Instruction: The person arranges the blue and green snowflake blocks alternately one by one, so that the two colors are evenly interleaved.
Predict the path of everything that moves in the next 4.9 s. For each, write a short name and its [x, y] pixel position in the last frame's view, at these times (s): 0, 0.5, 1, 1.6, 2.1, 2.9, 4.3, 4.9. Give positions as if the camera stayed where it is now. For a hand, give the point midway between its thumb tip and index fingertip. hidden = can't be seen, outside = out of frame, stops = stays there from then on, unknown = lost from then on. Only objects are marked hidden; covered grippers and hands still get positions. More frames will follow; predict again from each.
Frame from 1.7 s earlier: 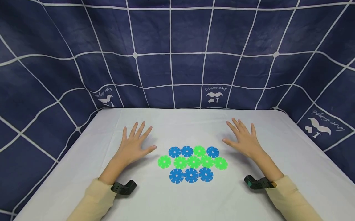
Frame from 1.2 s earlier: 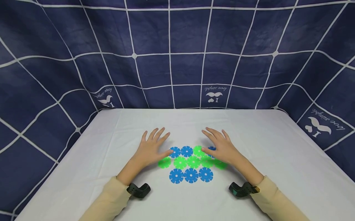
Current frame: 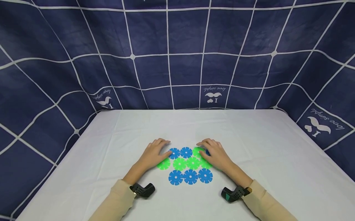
blue snowflake block: [174, 153] [174, 153] [173, 153] [172, 152] [169, 149] [149, 143] stops
left hand: [168, 149] [169, 152] [170, 152] [169, 152] [166, 147] [145, 140] stops

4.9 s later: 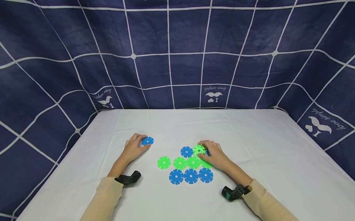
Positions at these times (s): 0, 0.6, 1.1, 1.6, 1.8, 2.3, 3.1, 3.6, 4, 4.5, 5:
green snowflake block: [199, 150] [200, 149] [192, 144] [171, 141] [166, 140] [161, 139] stops
right hand: [196, 151] [197, 146] [188, 140] [167, 139] [163, 139] [158, 138] [159, 142] [158, 143] [158, 143] [164, 138] [178, 144]

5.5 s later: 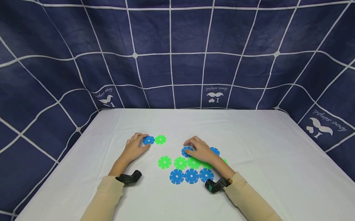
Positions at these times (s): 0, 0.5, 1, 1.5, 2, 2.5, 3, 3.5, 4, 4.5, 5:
blue snowflake block: [187, 152] [187, 152] [187, 152] [187, 151] [187, 151] [186, 151] [183, 147] [175, 139] stops
right hand: [182, 150] [183, 152] [183, 152] [183, 150] [183, 150] [180, 150] [177, 146] [171, 138] [169, 137] [169, 139] [171, 142]

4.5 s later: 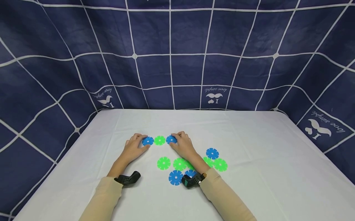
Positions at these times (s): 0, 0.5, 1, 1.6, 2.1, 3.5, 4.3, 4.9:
green snowflake block: [164, 163] [164, 163] [164, 163] [164, 163] [164, 163] [164, 163] [170, 155] [183, 144]
right hand: [169, 140] [170, 143] [170, 143] [170, 143] [161, 152] [159, 164] [164, 154] [178, 142]

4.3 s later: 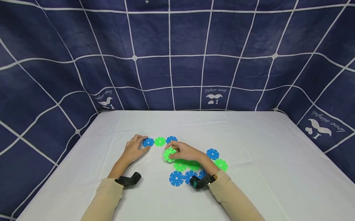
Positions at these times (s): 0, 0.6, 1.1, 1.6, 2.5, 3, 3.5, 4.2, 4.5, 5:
green snowflake block: [170, 155] [184, 144] [186, 140] stops
right hand: [164, 155] [178, 143] [182, 138] [182, 139] [183, 143] [182, 142] [181, 143] [180, 140] [176, 141] [170, 162]

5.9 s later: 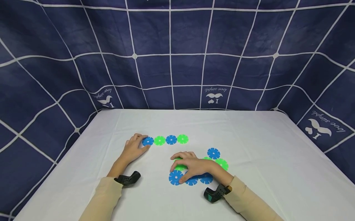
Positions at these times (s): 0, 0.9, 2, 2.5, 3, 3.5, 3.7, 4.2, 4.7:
blue snowflake block: [176, 177] [176, 177] [195, 140] stops
right hand: [172, 180] [170, 180] [192, 139] [194, 139] [194, 140] [193, 143] stops

